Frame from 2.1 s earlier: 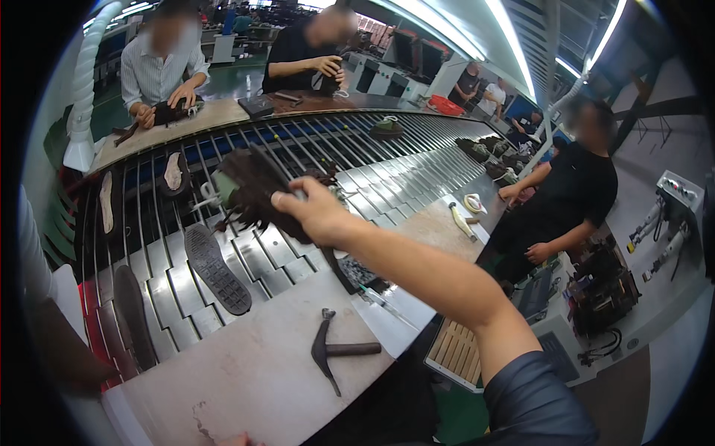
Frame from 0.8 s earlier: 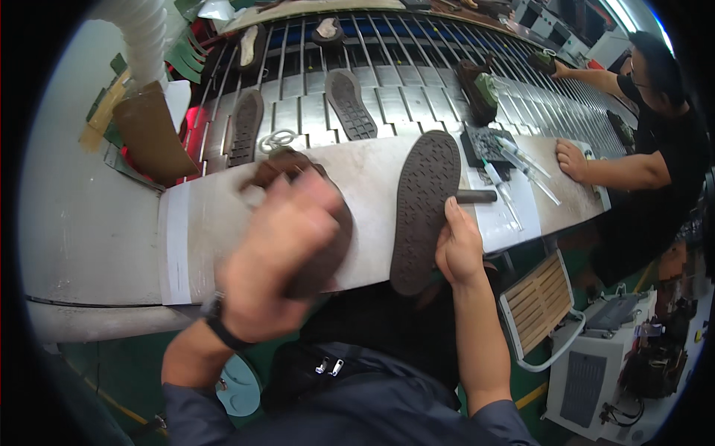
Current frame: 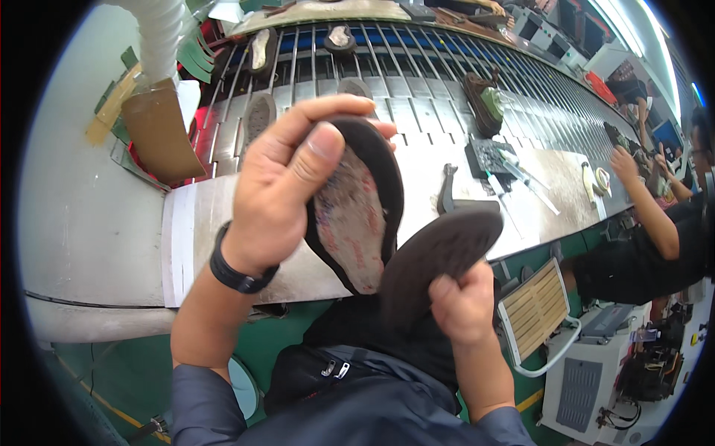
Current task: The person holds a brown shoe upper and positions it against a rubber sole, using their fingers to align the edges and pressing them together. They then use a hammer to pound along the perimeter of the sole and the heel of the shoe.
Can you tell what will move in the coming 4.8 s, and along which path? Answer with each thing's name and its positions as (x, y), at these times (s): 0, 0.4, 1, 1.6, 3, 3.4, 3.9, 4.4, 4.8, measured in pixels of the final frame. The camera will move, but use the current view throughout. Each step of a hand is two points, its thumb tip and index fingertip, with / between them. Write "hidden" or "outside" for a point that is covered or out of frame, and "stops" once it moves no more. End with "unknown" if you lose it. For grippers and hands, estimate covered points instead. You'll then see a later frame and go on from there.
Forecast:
brown shoe upper on green last: (349, 206) (365, 184) (363, 189) (364, 199) (360, 196) (356, 195) (353, 187) (354, 189) (332, 170)
dark brown rubber sole: (433, 265) (384, 263) (381, 248) (380, 250) (410, 210) (406, 196) (402, 187) (405, 184) (386, 201)
left hand: (324, 119)/(365, 99) (277, 176)/(403, 147) (378, 322)/(411, 166) (377, 326)/(412, 175) (371, 88)/(425, 113) (363, 72)/(420, 95) (342, 59)/(411, 83) (379, 97)/(406, 83) (363, 158)/(389, 101)
right hand: (434, 279)/(419, 249) (385, 299)/(369, 268) (383, 291)/(369, 264) (378, 293)/(365, 265) (428, 226)/(394, 205) (427, 217)/(397, 194) (425, 206)/(402, 179) (425, 196)/(403, 167) (403, 224)/(379, 198)

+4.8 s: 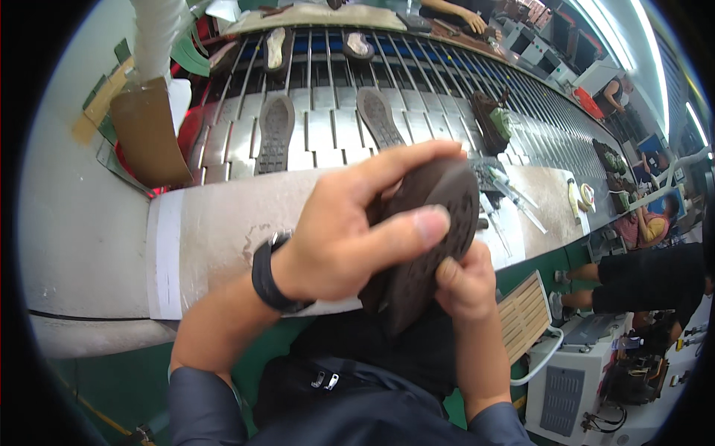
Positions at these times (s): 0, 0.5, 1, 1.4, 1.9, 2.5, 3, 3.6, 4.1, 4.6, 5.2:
brown shoe upper on green last: (393, 217) (333, 285) (323, 277) (306, 274) (285, 267) (344, 244) (339, 245) (306, 212) (250, 241) (283, 274) (283, 275)
dark brown rubber sole: (436, 245) (334, 323) (307, 318) (286, 318) (273, 312) (338, 292) (380, 281) (353, 251) (285, 293) (314, 296) (305, 299)
left hand: (442, 218)/(446, 144) (286, 335)/(337, 243) (295, 317)/(293, 251) (243, 279)/(247, 263) (255, 282)/(226, 253) (295, 304)/(274, 294) (404, 211)/(402, 185) (325, 321)/(323, 130) (204, 249)/(153, 203) (272, 349)/(223, 297) (268, 344)/(221, 300)
right hand: (445, 264)/(416, 233) (352, 336)/(356, 322) (319, 339)/(331, 328) (299, 341)/(317, 332) (287, 330)/(311, 328) (369, 292)/(387, 277) (442, 270)/(446, 256) (311, 277)/(383, 244) (350, 290)/(388, 222) (360, 201)/(335, 219) (339, 218)/(328, 229)

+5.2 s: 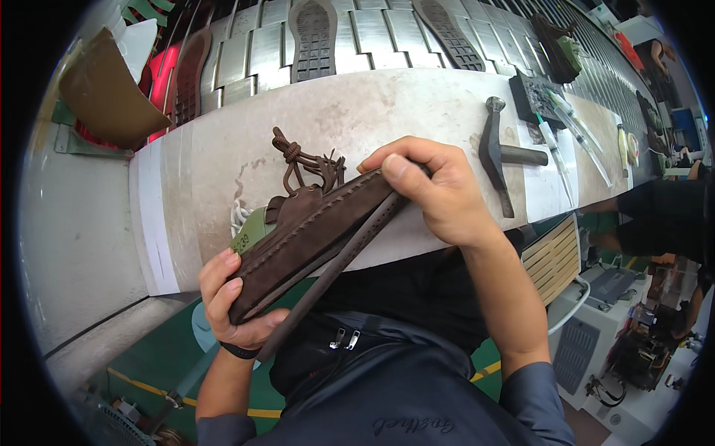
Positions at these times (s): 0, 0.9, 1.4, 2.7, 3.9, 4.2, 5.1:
brown shoe upper on green last: (311, 232) (334, 217) (331, 219) (273, 216) (341, 220) (358, 240) (361, 270)
dark brown rubber sole: (341, 262) (353, 262) (333, 282) (297, 260) (444, 291) (442, 298) (452, 303)
left hand: (296, 312)/(234, 273) (327, 260)/(341, 170) (323, 252)/(337, 170) (264, 270)/(241, 193) (463, 373)/outside (474, 372)/outside (475, 423)/(433, 16)
right hand: (386, 153)/(367, 165) (381, 154)/(375, 151) (365, 157)/(367, 160) (351, 109)/(368, 144) (359, 309)/(467, 263) (365, 303)/(450, 263) (345, 304)/(435, 290)

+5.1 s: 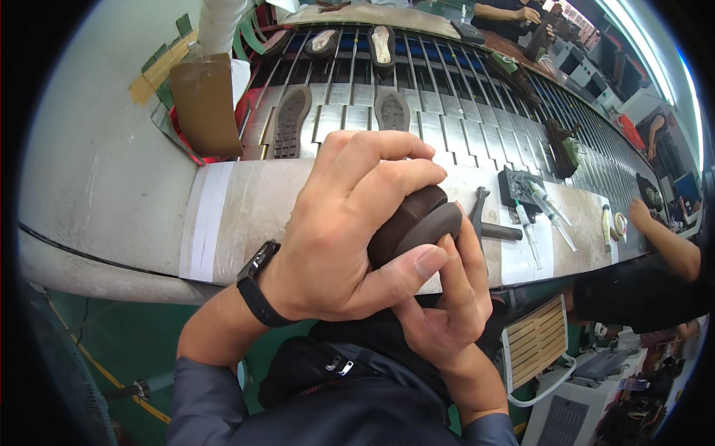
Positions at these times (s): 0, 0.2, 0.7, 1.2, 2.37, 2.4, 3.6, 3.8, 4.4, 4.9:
brown shoe upper on green last: (404, 217) (400, 229) (372, 252) (379, 240) (373, 200) (373, 201) (354, 221) (352, 219) (382, 197) (398, 207)
dark brown rubber sole: (430, 234) (426, 241) (375, 281) (398, 258) (402, 186) (403, 187) (380, 195) (379, 198) (386, 228) (402, 241)
left hand: (437, 259)/(425, 162) (428, 262)/(425, 172) (390, 299)/(368, 218) (366, 269)/(386, 187) (386, 86)/(392, 108) (386, 86)/(392, 108) (351, 122)/(358, 121) (386, 153)/(357, 121) (396, 258)/(394, 159) (393, 264)/(396, 191)
right hand: (380, 274)/(425, 228) (378, 278)/(420, 238) (366, 298)/(362, 280) (372, 289)/(383, 252) (395, 200)/(402, 140) (395, 200)/(402, 140) (372, 208)/(364, 163) (380, 210)/(363, 168) (396, 237)/(425, 194) (388, 246)/(421, 221)

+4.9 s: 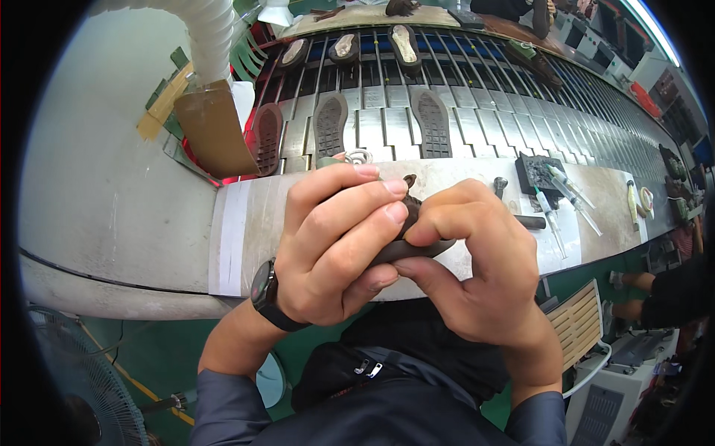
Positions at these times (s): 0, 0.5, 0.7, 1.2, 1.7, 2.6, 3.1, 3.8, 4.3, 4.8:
brown shoe upper on green last: (404, 217) (345, 248) (331, 268) (352, 266) stops
dark brown rubber sole: (411, 250) (345, 286) (332, 302) (353, 293) (353, 287) (365, 285) (365, 289) (364, 291) (363, 290) (355, 289)
left hand: (404, 272)/(399, 203) (331, 295)/(319, 257) (307, 334)/(288, 281) (343, 313)/(326, 267) (336, 296)/(332, 273) (351, 294)/(337, 273) (328, 320)/(321, 315) (346, 311)/(339, 302) (340, 315)/(333, 307) (303, 321)/(297, 316)
right hand: (401, 254)/(426, 229) (352, 293)/(372, 257) (356, 305)/(354, 277) (370, 294)/(360, 277) (364, 288)/(356, 275) (378, 287)/(372, 269) (373, 290)/(369, 272) (371, 293)/(368, 275) (371, 292)/(368, 274) (375, 290)/(361, 273)

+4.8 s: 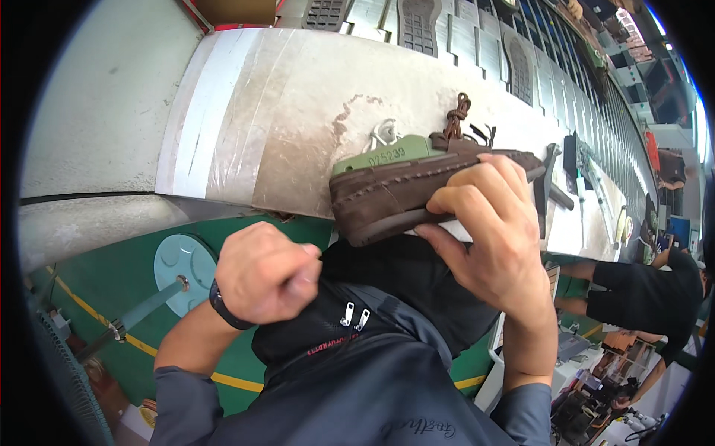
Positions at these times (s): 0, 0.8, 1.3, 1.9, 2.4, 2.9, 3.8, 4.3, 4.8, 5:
brown shoe upper on green last: (419, 184) (435, 177) (444, 174) (456, 168) (462, 169) (477, 171) stops
dark brown rubber sole: (416, 220) (433, 204) (446, 199) (455, 198) (474, 192) (492, 190) (492, 189) (491, 183) stops
left hand: (313, 253)/(314, 247) (401, 200)/(413, 171) (415, 202)/(434, 178) (436, 212)/(425, 170) (443, 210)/(429, 176) (445, 244)/(470, 151) (436, 238)/(471, 151) (433, 238)/(469, 151) (457, 221)/(472, 130) (464, 221)/(473, 129)
right hand: (436, 226)/(444, 202) (460, 203)/(477, 177) (452, 200)/(473, 188) (466, 203)/(494, 184) (464, 210)/(499, 167) (515, 155)/(517, 117) (504, 165)/(525, 118) (486, 176)/(528, 126) (561, 113)/(523, 103) (522, 68)/(502, 104)

